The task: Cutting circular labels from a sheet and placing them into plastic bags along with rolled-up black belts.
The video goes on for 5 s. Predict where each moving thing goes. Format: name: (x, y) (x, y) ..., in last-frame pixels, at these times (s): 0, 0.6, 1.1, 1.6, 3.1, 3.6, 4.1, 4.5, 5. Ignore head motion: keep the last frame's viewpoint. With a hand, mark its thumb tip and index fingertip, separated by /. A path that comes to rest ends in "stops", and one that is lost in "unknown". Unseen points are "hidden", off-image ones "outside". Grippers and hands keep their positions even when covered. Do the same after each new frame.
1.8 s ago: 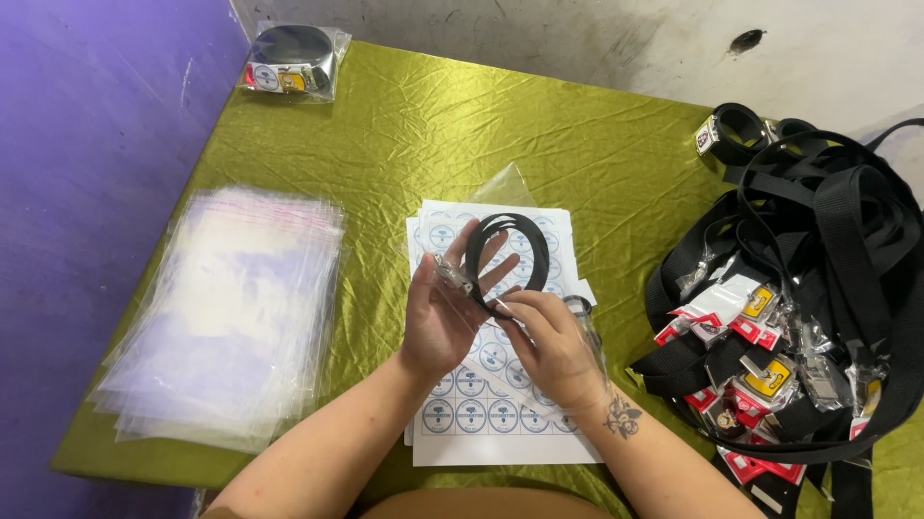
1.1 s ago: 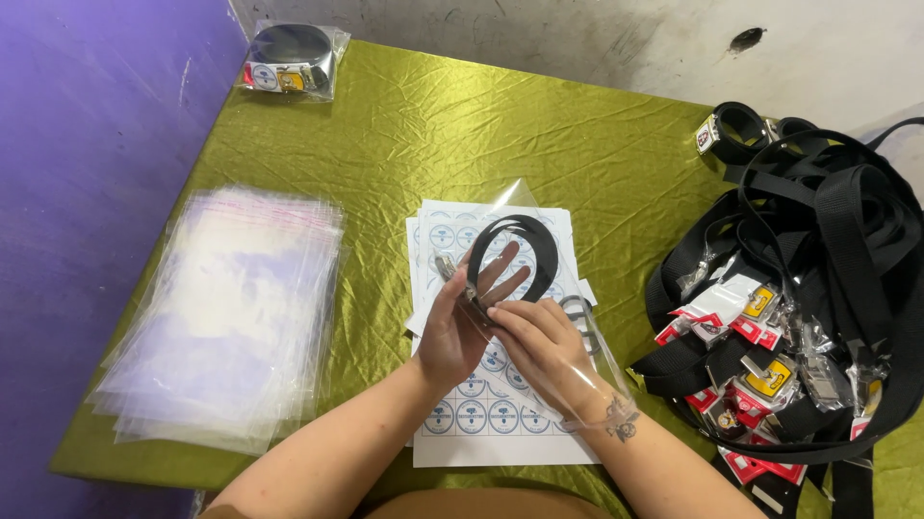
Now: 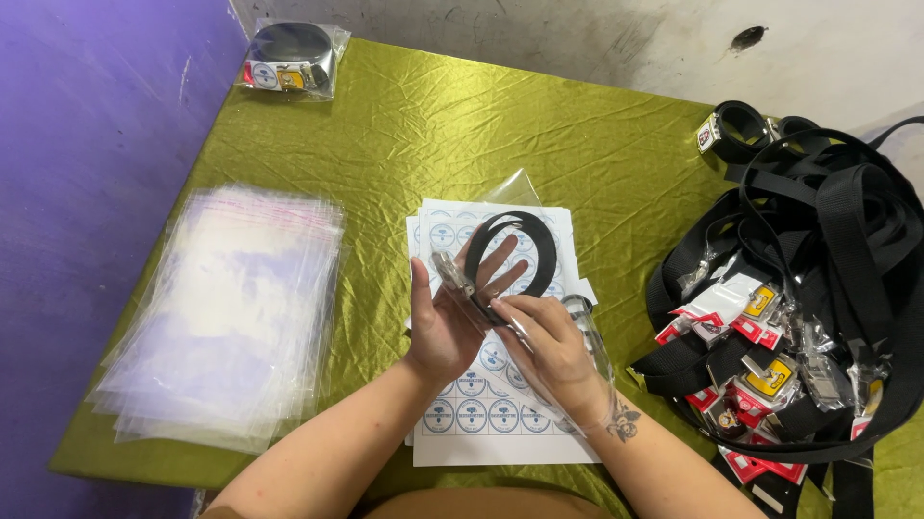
rolled-up black belt: (510, 262) (526, 254) (481, 232) (458, 206) (476, 188) stops
clear plastic bag: (524, 291) (549, 287) (516, 259) (516, 205) (522, 193) stops
black-handled scissors: (577, 313) (577, 313) (577, 313) (577, 313) (562, 328) (614, 278) (620, 285) (614, 290) (523, 351)
strip of blue circular labels: hidden hidden hidden hidden (481, 215) (499, 238) (537, 274) (511, 284) (462, 268)
left hand: (403, 262)/(485, 228) (459, 257)/(490, 233) (450, 246)/(456, 223) (395, 229)/(423, 210) (434, 226)/(426, 227) (440, 242)/(441, 239) (518, 332)/(516, 259) (532, 313)/(523, 304) (494, 271)/(505, 287)
right hand: (497, 325)/(492, 301) (512, 315)/(516, 294) (565, 299)/(536, 273) (604, 194)/(551, 176) (579, 348)/(577, 316) (583, 296)/(588, 275) (580, 296)/(594, 286) (569, 301)/(587, 289) (513, 384)/(494, 353)

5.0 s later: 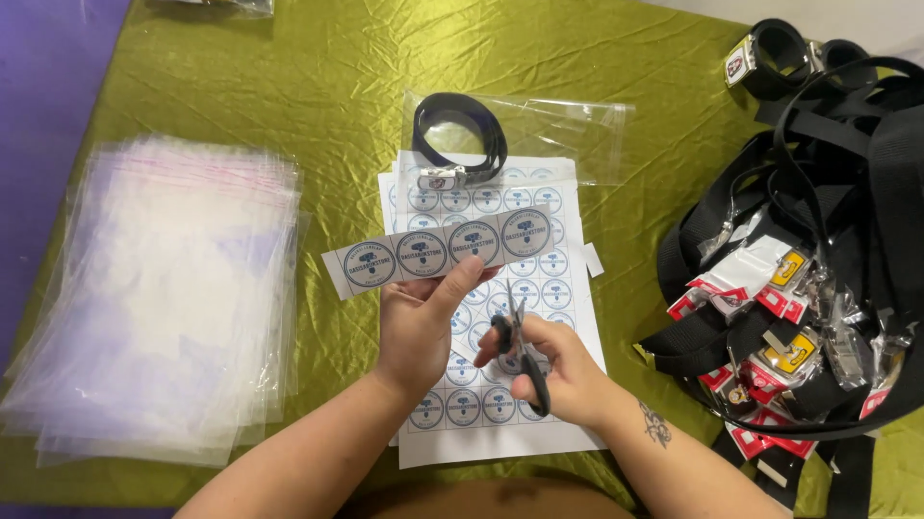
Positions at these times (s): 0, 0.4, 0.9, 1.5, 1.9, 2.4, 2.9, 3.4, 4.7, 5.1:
black-handled scissors: (518, 343) (530, 336) (531, 335) (532, 334) (533, 334) (528, 331) (527, 326) stops
strip of blue circular labels: (445, 249) (463, 267) (475, 275) (478, 278) (479, 277) (475, 278) (473, 278) (458, 292) (462, 299) (444, 299)
left hand: (484, 255)/(497, 270) (508, 277)/(506, 300) (512, 294)/(508, 306) (513, 303)/(508, 295) (514, 305)/(510, 299) (508, 301)/(510, 306) (507, 302)/(505, 290) (494, 294)/(496, 269) (501, 293)/(488, 281) (502, 290)/(489, 287)
right hand: (510, 399)/(485, 348) (521, 374)/(486, 330) (518, 371)/(493, 331) (516, 365)/(498, 332) (516, 365)/(499, 333) (511, 360)/(494, 340) (501, 354)/(497, 344) (493, 358)/(494, 350) (497, 355)/(496, 347) (497, 350)/(497, 350)

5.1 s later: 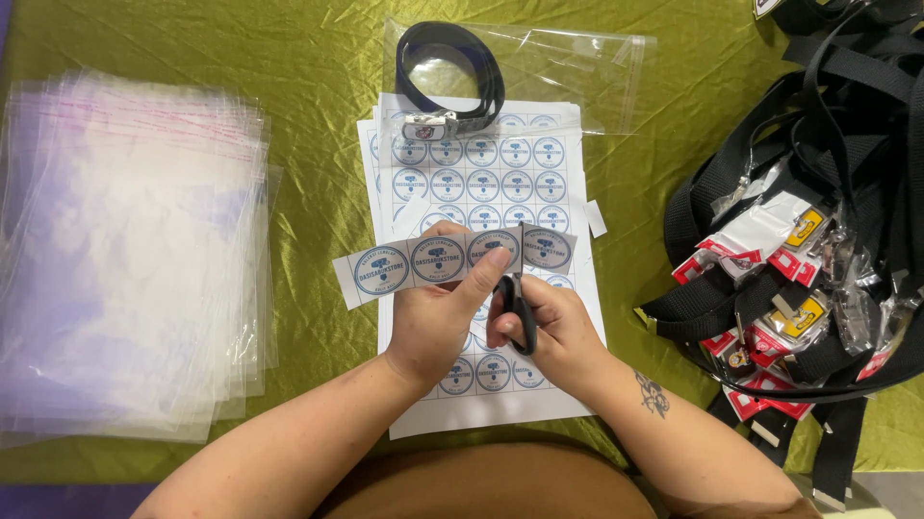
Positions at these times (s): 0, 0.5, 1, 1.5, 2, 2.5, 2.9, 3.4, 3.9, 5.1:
clear plastic bag: (513, 85) (513, 85) (513, 85) (513, 85) (513, 85) (513, 85) (513, 126) (514, 123) (513, 127) (514, 131)
strip of blue circular labels: (433, 261) (379, 210) (422, 213) (484, 244) (474, 280) stops
single blue circular label: (547, 248) (477, 193) (510, 221) (549, 270) (606, 228) (607, 77) (551, 169) (499, 149) (491, 140) (454, 144)
left hand: (497, 253)/(482, 250) (442, 194)/(432, 194) (486, 226)/(474, 226) (532, 275)/(526, 239) (476, 224)/(449, 157) (462, 214)/(401, 144) (439, 201)/(381, 131) (437, 201)/(384, 131) (432, 194)/(382, 127) (436, 201)/(398, 128)
right hand: (491, 318)/(491, 316) (542, 304)/(553, 277) (539, 323)/(552, 313) (550, 266)/(549, 254) (615, 229)/(611, 213) (625, 79)/(627, 62) (566, 170)/(560, 159) (500, 136)/(507, 123) (509, 146)/(510, 127) (479, 141)/(467, 132)

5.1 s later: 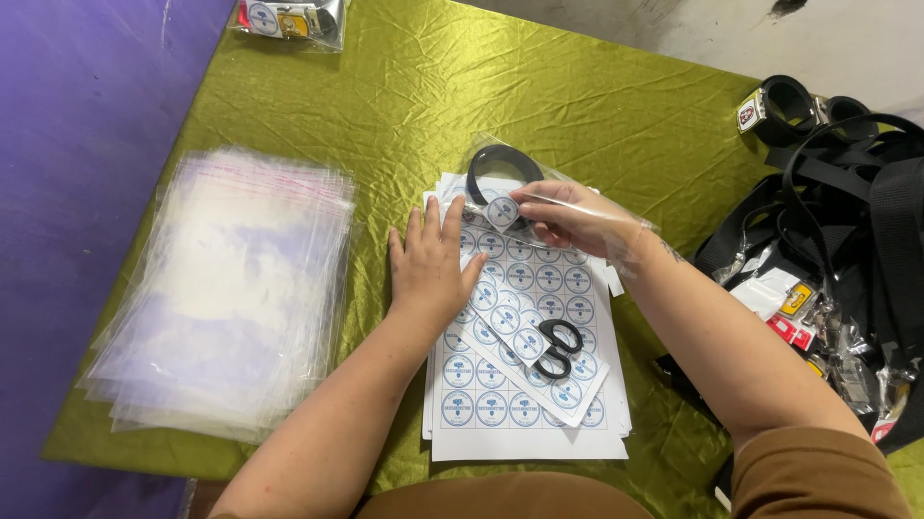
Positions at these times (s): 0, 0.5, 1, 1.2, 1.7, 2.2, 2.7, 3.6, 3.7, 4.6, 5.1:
rolled-up black belt: (504, 183) (504, 183) (504, 183) (504, 183) (504, 183) (504, 183) (504, 183) (527, 219) (527, 219) (547, 311) (536, 304)
clear plastic bag: (552, 203) (553, 205) (555, 208) (554, 210) (555, 209) (559, 211) (564, 200) (560, 197) (563, 196) (544, 244) (536, 248)
single blue circular label: (501, 212) (497, 216) (493, 222) (489, 226) (494, 226) (501, 224) hidden hidden hidden hidden hidden
left hand: (483, 255)/(458, 197) (483, 255)/(457, 198) (484, 256)/(459, 198) (485, 257)/(461, 199) (484, 256)/(462, 199) (485, 258)/(465, 201) (480, 253)/(465, 205) (511, 265)/(497, 249) (511, 262)/(498, 247) (468, 204)/(488, 216) (472, 223)/(480, 222)
right hand: (522, 210)/(511, 203) (514, 213)/(512, 206) (513, 216)/(501, 209) (511, 230)/(501, 226) (510, 225)/(510, 224) (524, 216)/(519, 211) (642, 210)/(631, 194) (581, 219)/(578, 220) (581, 218)/(579, 219) (604, 243)/(601, 257) (592, 250)/(593, 252)

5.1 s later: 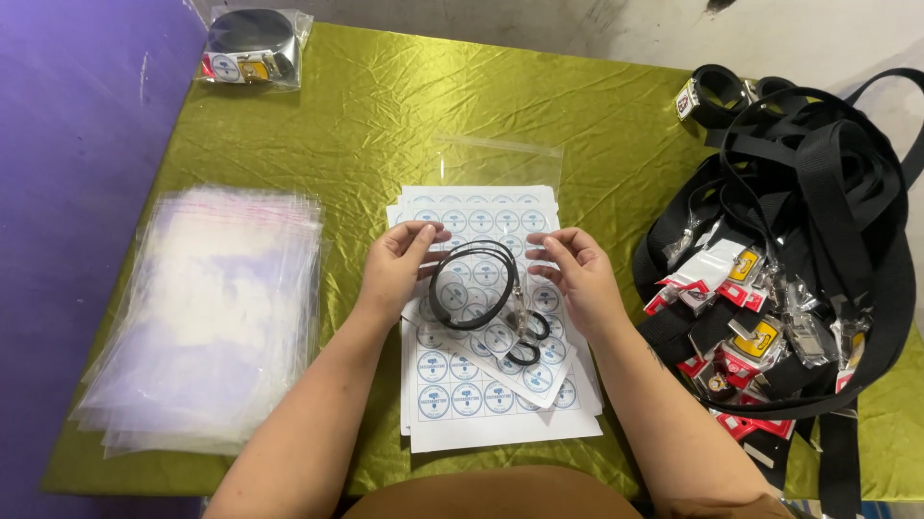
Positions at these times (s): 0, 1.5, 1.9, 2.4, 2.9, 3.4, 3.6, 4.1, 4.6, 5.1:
rolled-up black belt: (475, 285) (478, 281) (478, 282) (477, 275) (488, 278) (474, 225) (477, 242) (487, 234) (499, 231) (494, 234)
clear plastic bag: (488, 242) (487, 239) (489, 245) (484, 275) (492, 276) (474, 234) (479, 248) (487, 245) stops
single blue circular label: hidden hidden hidden hidden hidden (512, 262) (503, 287) stops
left hand: (430, 227)/(440, 227) (429, 226)/(432, 218) (428, 226)/(431, 219) (427, 227)/(427, 236) (404, 202)/(471, 230) (434, 219)/(442, 200) (428, 217)/(447, 213) (441, 233)/(461, 224) (451, 231)/(466, 231) (448, 230)/(456, 231)
right hand: (548, 241)/(549, 243) (558, 241)/(558, 231) (559, 240)/(554, 234) (563, 244)/(558, 251) (574, 238)/(572, 234) (579, 232)/(563, 233) (549, 251)/(531, 249) (534, 252)/(517, 244) (537, 254)/(528, 243) (534, 255)/(525, 249)

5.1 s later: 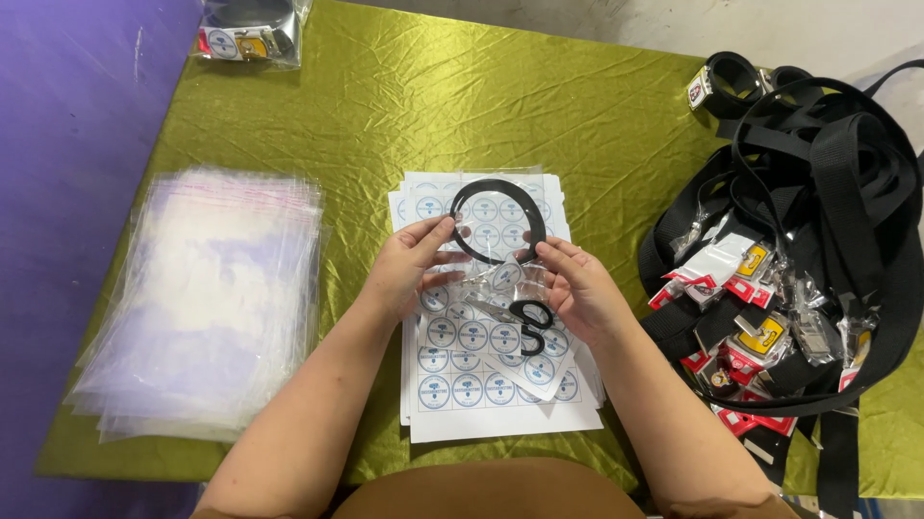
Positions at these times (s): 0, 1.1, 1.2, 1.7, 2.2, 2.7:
rolled-up black belt: (498, 222) (496, 212) (493, 204) (276, 15) outside outside
clear plastic bag: (497, 235) (495, 221) (493, 215) (266, 22) (238, 2) (264, 2)
single blue circular label: (504, 277) (500, 267) (495, 261) (293, 73) (251, 38) hidden
left hand: (452, 218)/(459, 218) (461, 221)/(450, 210) (457, 210)/(446, 200) (234, 16)/(214, 17) outside outside
right hand: (539, 244)/(529, 238) (538, 240)/(531, 226) (542, 239)/(530, 225) (538, 248)/(524, 238) (527, 253)/(514, 246) (527, 252)/(513, 248)

